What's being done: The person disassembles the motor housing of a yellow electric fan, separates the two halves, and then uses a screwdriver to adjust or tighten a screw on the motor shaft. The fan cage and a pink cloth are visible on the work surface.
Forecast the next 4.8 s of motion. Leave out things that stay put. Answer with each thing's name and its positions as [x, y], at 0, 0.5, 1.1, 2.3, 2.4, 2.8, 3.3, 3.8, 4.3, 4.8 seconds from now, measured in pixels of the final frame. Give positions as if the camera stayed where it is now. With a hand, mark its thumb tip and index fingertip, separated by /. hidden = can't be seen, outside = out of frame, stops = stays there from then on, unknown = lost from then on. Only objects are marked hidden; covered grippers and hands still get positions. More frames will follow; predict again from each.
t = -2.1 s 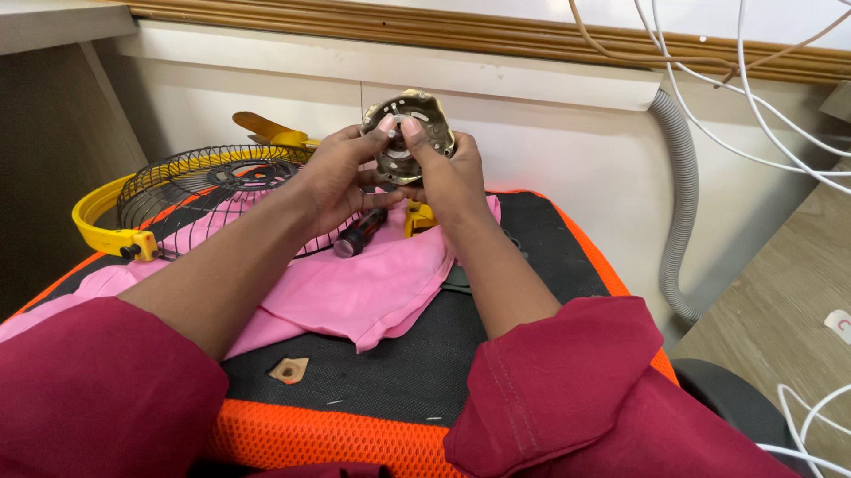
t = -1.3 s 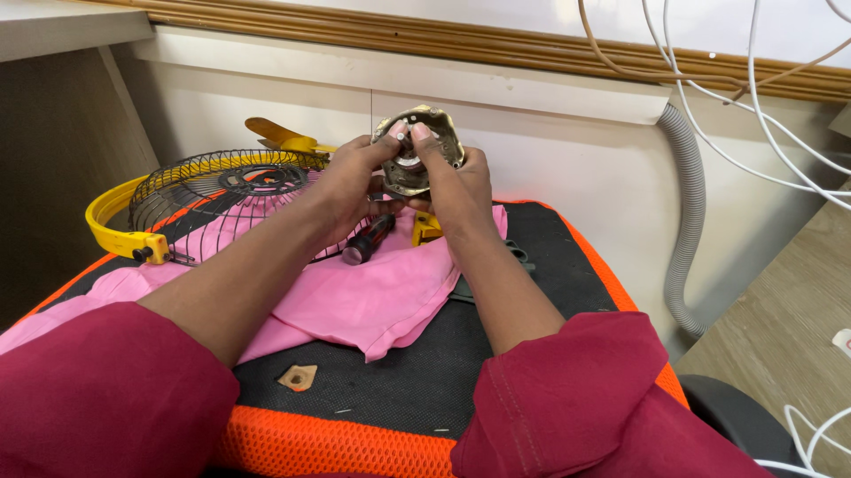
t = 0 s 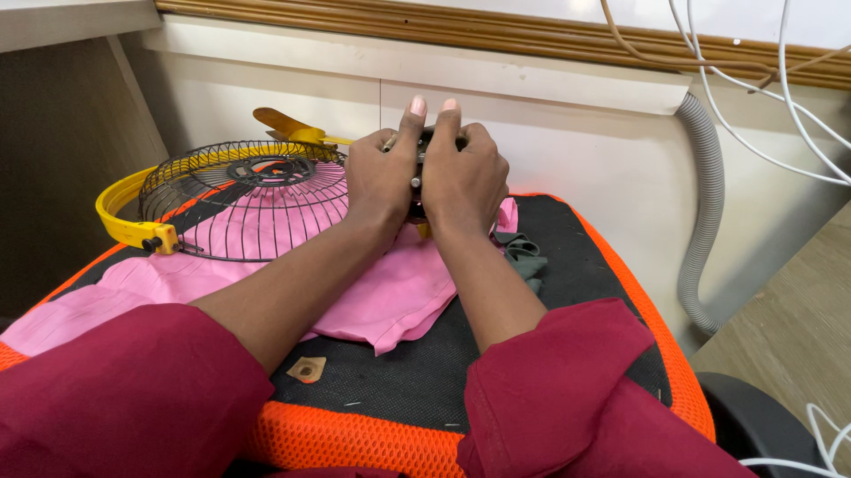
metal motor housing half with rotor shaft: [419, 173] [425, 175] [464, 163] [360, 129] [356, 128] [355, 128] [344, 128] [364, 132] [371, 128] [374, 139]
stator with copper windings: hidden hidden hidden [445, 188] [445, 188] [445, 188] [443, 182] [442, 177] [451, 169] [452, 173]
left hand: [419, 104]/[420, 166] [413, 106]/[410, 159] [417, 112]/[446, 154] [285, 85]/[381, 104] [292, 85]/[376, 103] [305, 76]/[359, 94] [295, 80]/[356, 104] [323, 76]/[373, 101] [330, 71]/[377, 96] [340, 83]/[382, 108]
right hand: [449, 102]/[442, 149] [463, 112]/[440, 148] [521, 132]/[482, 140] [519, 114]/[516, 124] [513, 124]/[518, 129] [459, 149]/[462, 149] [440, 184]/[448, 178] [441, 191]/[451, 176] [448, 185]/[452, 175] [462, 158]/[464, 158]

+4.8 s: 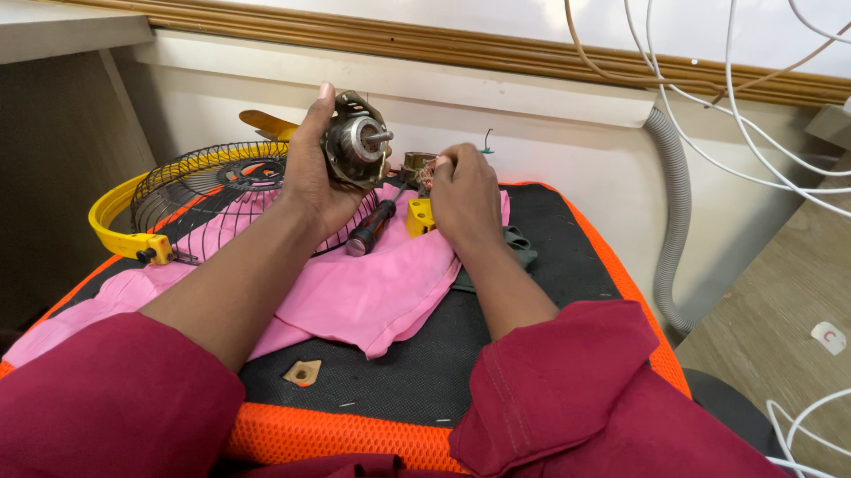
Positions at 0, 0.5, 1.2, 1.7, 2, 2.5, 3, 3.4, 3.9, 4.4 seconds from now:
metal motor housing half with rotor shaft: [356, 141] [348, 141] [350, 143] [338, 140] [333, 137] [340, 139] [349, 137] [343, 141] [347, 146] [354, 147]
stator with copper windings: [433, 173] [446, 183] [447, 178] [418, 118] [408, 126] [396, 118] [378, 132] [373, 133] [378, 138] [384, 140]
left hand: [321, 86]/[363, 110] [305, 88]/[357, 112] [306, 91]/[364, 119] [288, 96]/[344, 110] [278, 93]/[336, 106] [292, 88]/[343, 104] [325, 89]/[383, 105] [328, 89]/[381, 104] [338, 92]/[385, 111] [347, 94]/[399, 118]
right hand: [444, 159]/[446, 158] [426, 193]/[481, 167] [425, 189]/[473, 176] [455, 106]/[444, 117] [465, 103]/[404, 118] [390, 114]/[432, 75] [357, 153]/[418, 94] [351, 166]/[417, 91] [362, 171]/[405, 96] [366, 171]/[410, 101]

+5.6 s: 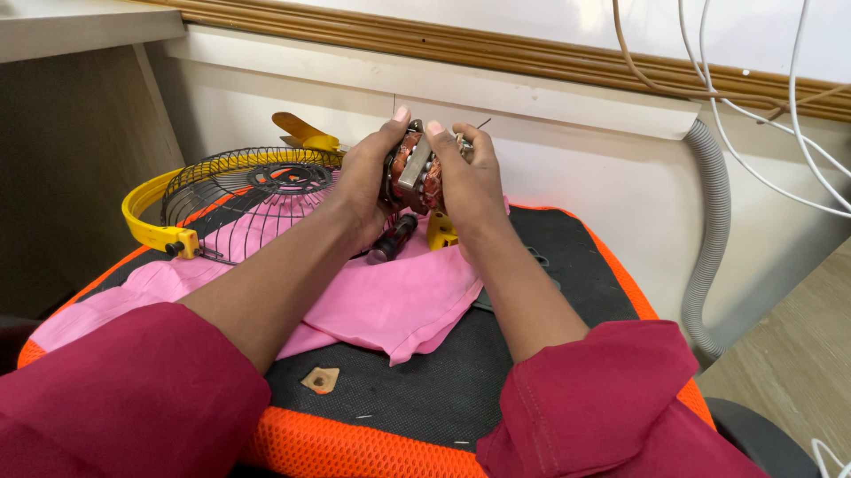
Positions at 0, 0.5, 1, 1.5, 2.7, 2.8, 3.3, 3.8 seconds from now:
metal motor housing half with rotor shaft: [394, 165] [392, 175] [390, 182] [379, 157] [382, 159] [383, 159] [378, 156] [388, 160]
stator with copper windings: [423, 170] [421, 173] [424, 174] [411, 149] [419, 155] [422, 155] [412, 154] [426, 155]
left hand: [400, 111]/[423, 134] [407, 118]/[428, 144] [412, 129]/[433, 149] [378, 105]/[411, 124] [382, 102]/[427, 131] [381, 106]/[422, 131] [373, 104]/[424, 128] [386, 113]/[429, 138]
right hand: [438, 132]/[452, 131] [422, 142]/[443, 134] [418, 146]/[453, 126] [393, 154]/[444, 125] [400, 169]/[439, 132] [402, 165]/[438, 128] [389, 186]/[432, 119] [412, 156]/[443, 136]

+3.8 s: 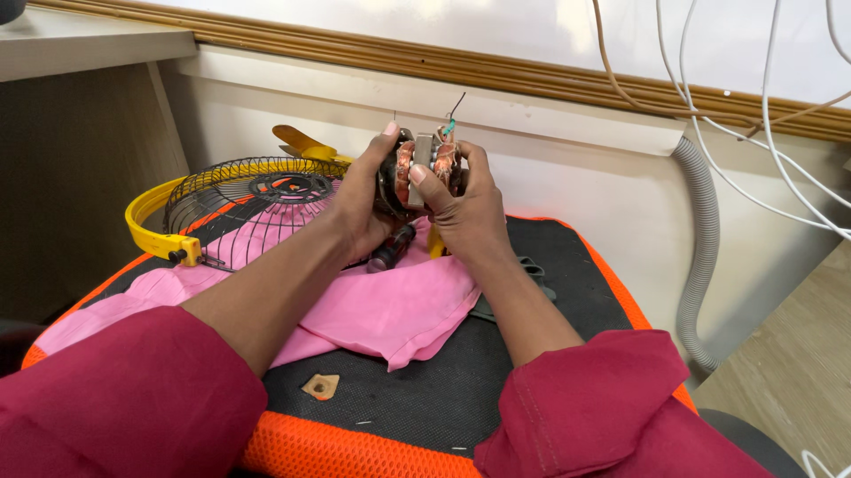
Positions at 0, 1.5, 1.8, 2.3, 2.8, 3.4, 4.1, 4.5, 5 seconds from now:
right hand: [413, 170]/[443, 150] [422, 172]/[442, 161] [415, 176]/[448, 158] [399, 185]/[444, 150] [434, 163]/[450, 158] [428, 165]/[452, 147] [421, 169]/[446, 143] [432, 161]/[444, 148] [403, 177]/[442, 147]

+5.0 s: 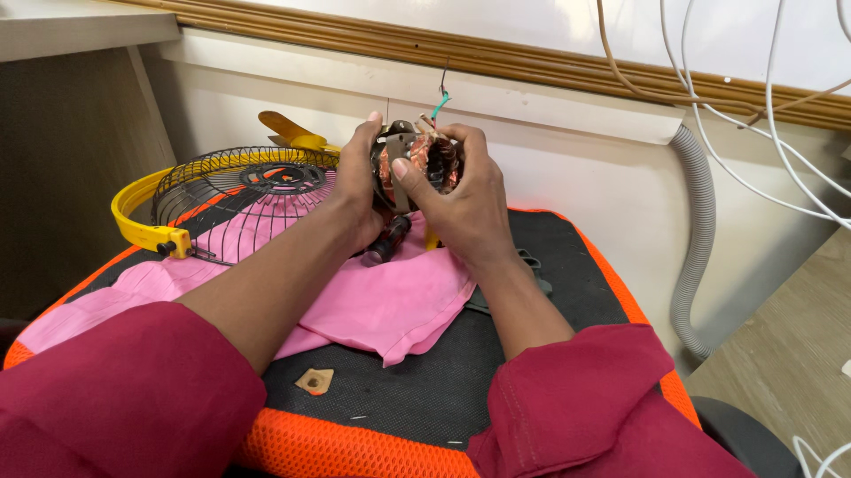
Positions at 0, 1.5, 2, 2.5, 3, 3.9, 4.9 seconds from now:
metal motor housing half with rotor shaft: [382, 162] [388, 164] [381, 153] [366, 148] [388, 161] [377, 164] [359, 141]
stator with copper windings: [418, 165] [419, 166] [482, 146] [440, 172] [467, 195] [472, 213] [472, 213]
black and red screwdriver: [390, 238] [390, 238] [390, 238] [390, 238] [390, 238] hidden [465, 162]
left hand: [374, 114]/[425, 135] [386, 113]/[418, 139] [349, 107]/[387, 131] [380, 106]/[361, 106] [426, 148]/[393, 135] [415, 155]/[386, 156] [387, 158]/[354, 109]
right hand: [396, 167]/[436, 137] [408, 157]/[448, 141] [495, 124]/[504, 127] [409, 182]/[461, 142] [449, 183]/[475, 181] [365, 224]/[385, 214] [475, 117]/[492, 132]

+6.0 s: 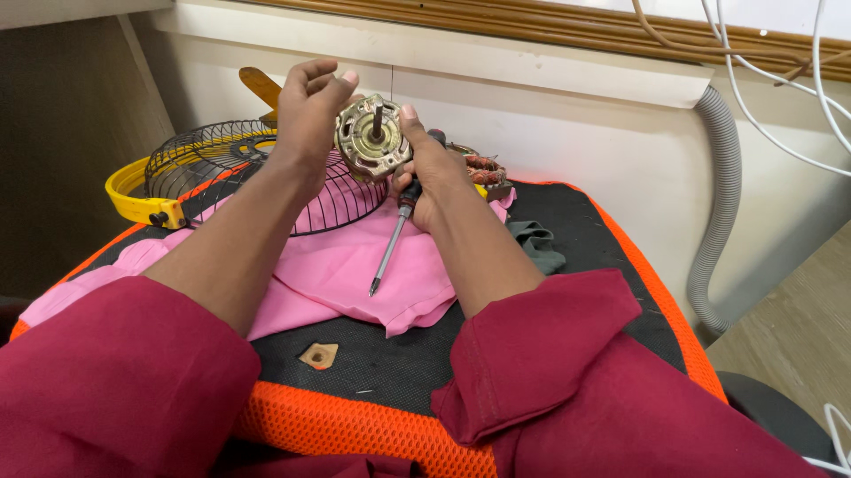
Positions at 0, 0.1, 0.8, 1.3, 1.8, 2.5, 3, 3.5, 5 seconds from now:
metal motor housing half with rotor shaft: [372, 137] [376, 134] [335, 100] [338, 111] [395, 143] [405, 169] [389, 167] stops
black and red screwdriver: [407, 206] [410, 200] [439, 159] [458, 147] [497, 123] [501, 126] [502, 123] [482, 66] [359, 175]
black wire fan cage: [261, 178] [261, 178] [261, 178] [261, 174] [262, 176] [242, 170] [227, 165] stops
yellow fan blade: [270, 104] [270, 104] [270, 104] [260, 93] [297, 115] [307, 126] hidden hidden hidden
left hand: [351, 74]/[334, 62] [369, 84]/[351, 68] [330, 66]/[318, 77] [342, 89]/[317, 62] [407, 124]/[403, 103] [401, 134]/[420, 145] [392, 149]/[370, 124] [396, 147]/[341, 136] [380, 128]/[358, 133]
right hand: [411, 98]/[407, 138] [404, 98]/[406, 132] [488, 98]/[473, 102] [498, 104]/[518, 96] [535, 115]/[572, 121] [544, 101]/[597, 102] [537, 93]/[595, 88] [526, 26]/[588, 5] [284, 204]/[258, 173]

